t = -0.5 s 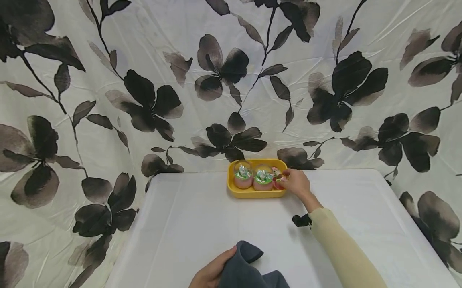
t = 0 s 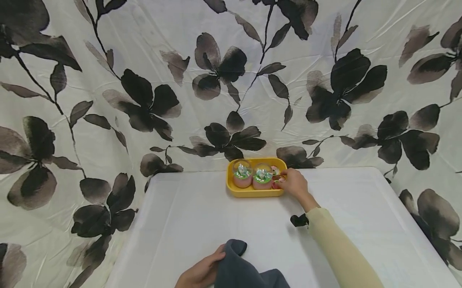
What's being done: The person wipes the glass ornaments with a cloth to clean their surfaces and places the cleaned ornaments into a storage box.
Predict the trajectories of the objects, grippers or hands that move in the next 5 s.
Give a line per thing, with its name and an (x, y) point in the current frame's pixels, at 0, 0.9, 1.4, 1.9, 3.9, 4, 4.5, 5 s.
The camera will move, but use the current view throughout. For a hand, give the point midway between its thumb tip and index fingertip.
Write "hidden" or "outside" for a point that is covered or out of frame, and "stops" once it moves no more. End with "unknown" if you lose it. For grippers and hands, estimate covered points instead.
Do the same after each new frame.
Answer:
gray and blue cleaning cloth: (244, 270) (233, 271) (190, 252) hidden (190, 244) (190, 249) (187, 243) (194, 224)
left hand: (223, 246) (203, 251) (154, 216) unknown
right hand: (272, 178) (273, 177) (280, 188) (276, 202) (203, 234) (197, 236) (226, 224) (212, 205)

